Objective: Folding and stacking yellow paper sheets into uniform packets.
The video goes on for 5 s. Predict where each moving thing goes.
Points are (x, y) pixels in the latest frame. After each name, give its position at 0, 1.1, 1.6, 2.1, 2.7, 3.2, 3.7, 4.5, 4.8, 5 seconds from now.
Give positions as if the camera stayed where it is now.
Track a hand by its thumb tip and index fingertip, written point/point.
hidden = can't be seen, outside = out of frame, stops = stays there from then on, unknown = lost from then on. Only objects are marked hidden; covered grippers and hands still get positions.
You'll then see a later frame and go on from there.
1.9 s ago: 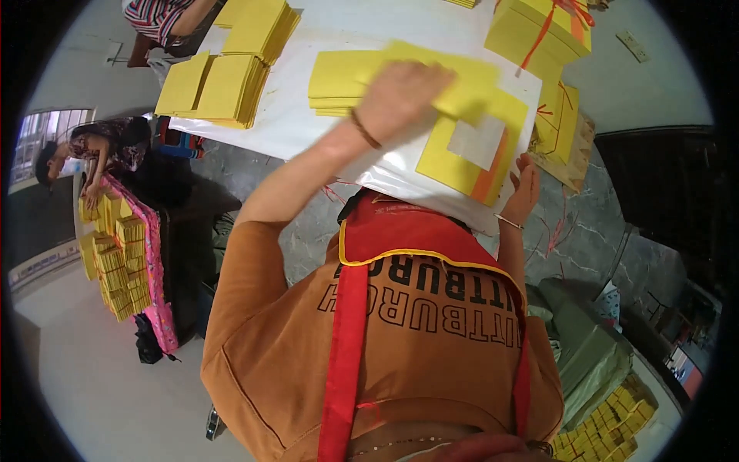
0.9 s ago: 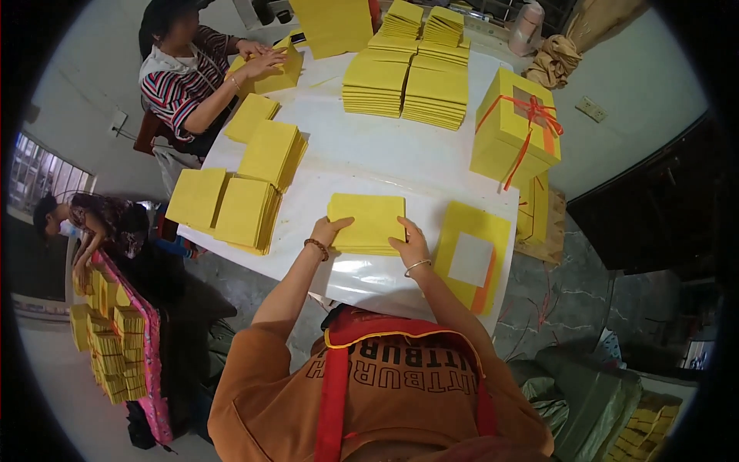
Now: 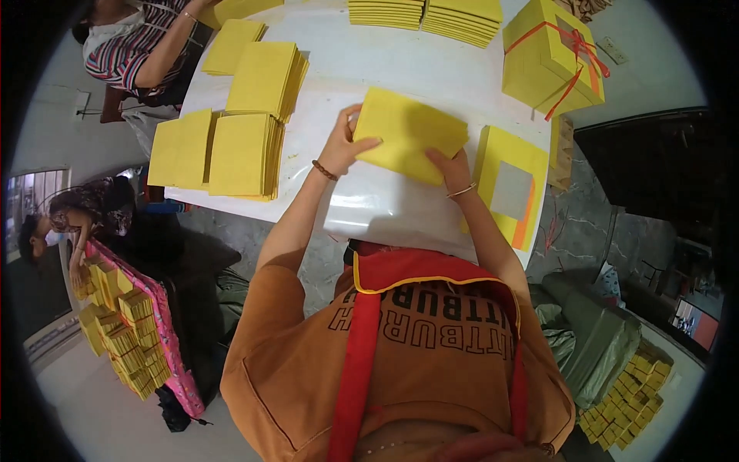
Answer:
stack of folded yellow paper packets: (409, 134) (386, 125) (408, 116) (408, 91) stops
pile of yellow sheets with silver foil squares: (508, 188) (508, 188) (508, 188) (508, 188) (508, 188) (508, 188) (508, 188) (491, 180) stops
left hand: (378, 140)/(367, 107) (380, 128)/(376, 118) (377, 112)/(361, 103) (383, 78)/(361, 71) (399, 119)/(406, 92) (402, 113)/(402, 89) (463, 174)/(458, 152) (465, 185)/(451, 157) stops
right hand: (421, 157)/(430, 132) (448, 137)/(449, 128) (429, 131)/(432, 123) (435, 92)/(437, 91) (436, 91)/(435, 92) (452, 114)/(459, 104) (549, 177)/(547, 167) (520, 187)/(520, 170) stops

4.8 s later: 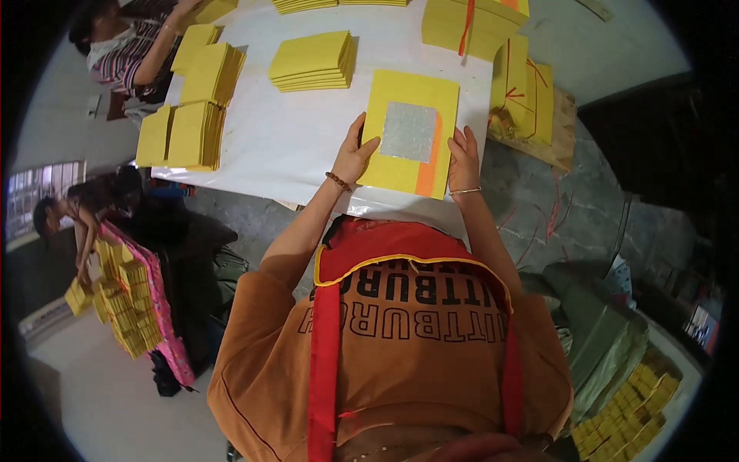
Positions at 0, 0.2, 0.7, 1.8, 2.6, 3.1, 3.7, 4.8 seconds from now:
left hand: (379, 140)/(367, 114) (378, 142)/(368, 115) (373, 148)/(366, 115) (389, 164)/(389, 163) (387, 153)/(387, 158) (374, 149)/(386, 139) (376, 145)/(365, 151) (420, 164)/(420, 135)
right hand: (451, 139)/(463, 129) (447, 141)/(461, 128) (459, 151)/(468, 128) (455, 158)/(445, 155) (445, 166)/(443, 154) (439, 170)/(443, 151) (442, 166)/(459, 143) (439, 166)/(451, 147)

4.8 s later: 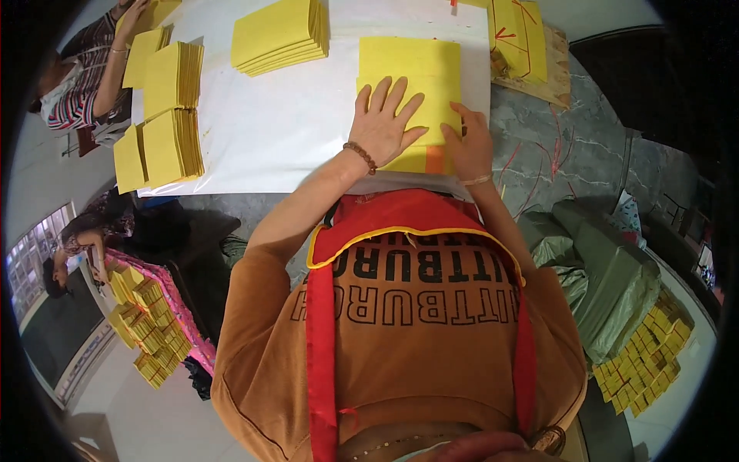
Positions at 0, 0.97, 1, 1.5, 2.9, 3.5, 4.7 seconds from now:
yellow paper packet: (409, 112) (273, 8) (266, 11) (284, 27) hidden hidden hidden
left hand: (423, 129)/(419, 97) (258, 36)/(276, 6) (250, 37)/(267, 6) (269, 46)/(290, 22) (402, 148)/(401, 140) (398, 133)/(396, 133) (366, 140)/(377, 113)
right hand: (444, 128)/(454, 105) (479, 126)/(477, 111) (477, 126)/(476, 111) (469, 129)/(467, 114) (454, 126)/(454, 111) (454, 123)/(454, 108) (446, 137)/(448, 128)

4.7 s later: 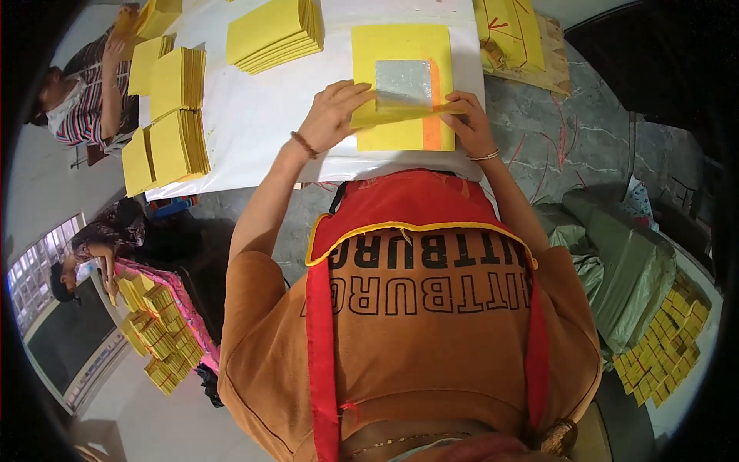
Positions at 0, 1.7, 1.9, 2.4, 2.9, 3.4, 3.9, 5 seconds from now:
yellow paper packet: (405, 98) (408, 90) (408, 92) (404, 93) (342, 21) (274, 23) (282, 28) hidden
left hand: (365, 126)/(373, 98) (388, 89)/(376, 64) (418, 109)/(416, 81) (417, 124)/(417, 90) (328, 38)/(342, 5) (267, 39)/(278, 12) (283, 53)/(289, 22) (389, 132)/(389, 126)
right hand: (444, 119)/(445, 110) (444, 109)/(448, 97) (445, 111)/(447, 99) (426, 144)/(433, 110) (473, 111)/(470, 98) (465, 112)/(462, 100) (462, 112)/(460, 98) (451, 101)/(446, 90)

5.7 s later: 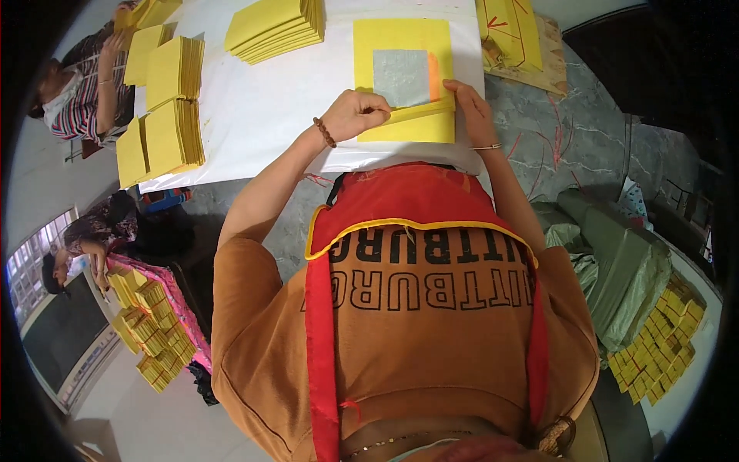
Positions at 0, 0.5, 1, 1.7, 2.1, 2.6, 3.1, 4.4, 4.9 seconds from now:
yellow paper packet: (405, 92) (407, 93) (407, 104) (405, 78) (404, 76) (402, 77) (402, 80) (275, 16) (265, 11)
left hand: (384, 116)/(386, 117) (383, 135)/(394, 111) (360, 119)/(376, 107) (368, 88)/(364, 90) (363, 78)/(354, 62) (415, 131)/(420, 91) (407, 94)/(425, 73) (288, 43)/(287, 9) (314, 55)/(318, 26)
right hand: (460, 90)/(445, 85) (443, 113)/(441, 101) (453, 130)/(444, 120) (442, 94)/(450, 75) (441, 91)/(449, 73) (437, 108)/(447, 78) (478, 89)/(468, 77) (463, 101)/(461, 91) (455, 106)/(458, 88)

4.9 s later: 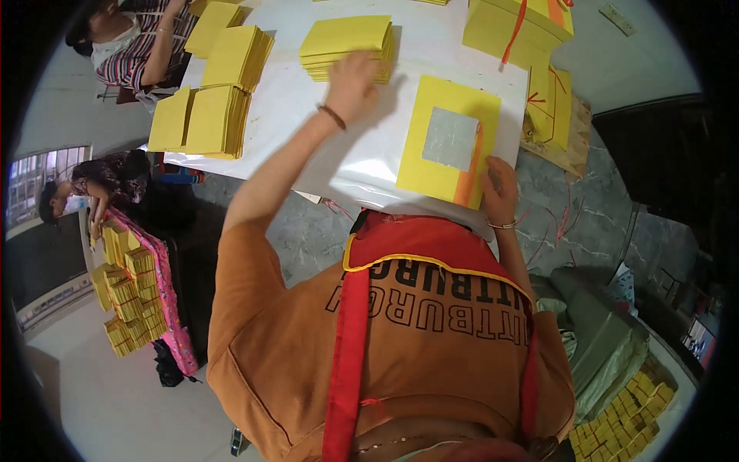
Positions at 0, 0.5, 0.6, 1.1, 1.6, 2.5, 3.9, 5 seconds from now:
yellow paper packet: hidden (449, 141) (449, 143) (447, 155) (448, 154) (446, 159) (450, 139) (418, 50)
left hand: (376, 93)/(388, 67) (425, 191)/(438, 165) (427, 191)/(438, 174) (428, 174)/(428, 172) (428, 165)/(427, 167) (406, 169)/(417, 165) (447, 154)/(455, 132) (373, 63)/(401, 40)
right hand: (486, 174)/(492, 159) (476, 170)/(477, 163) (477, 170)/(477, 163) (483, 167)/(478, 160) (479, 176)/(477, 164) (471, 196)/(473, 179) (475, 155)/(488, 138) (510, 165)/(499, 157)

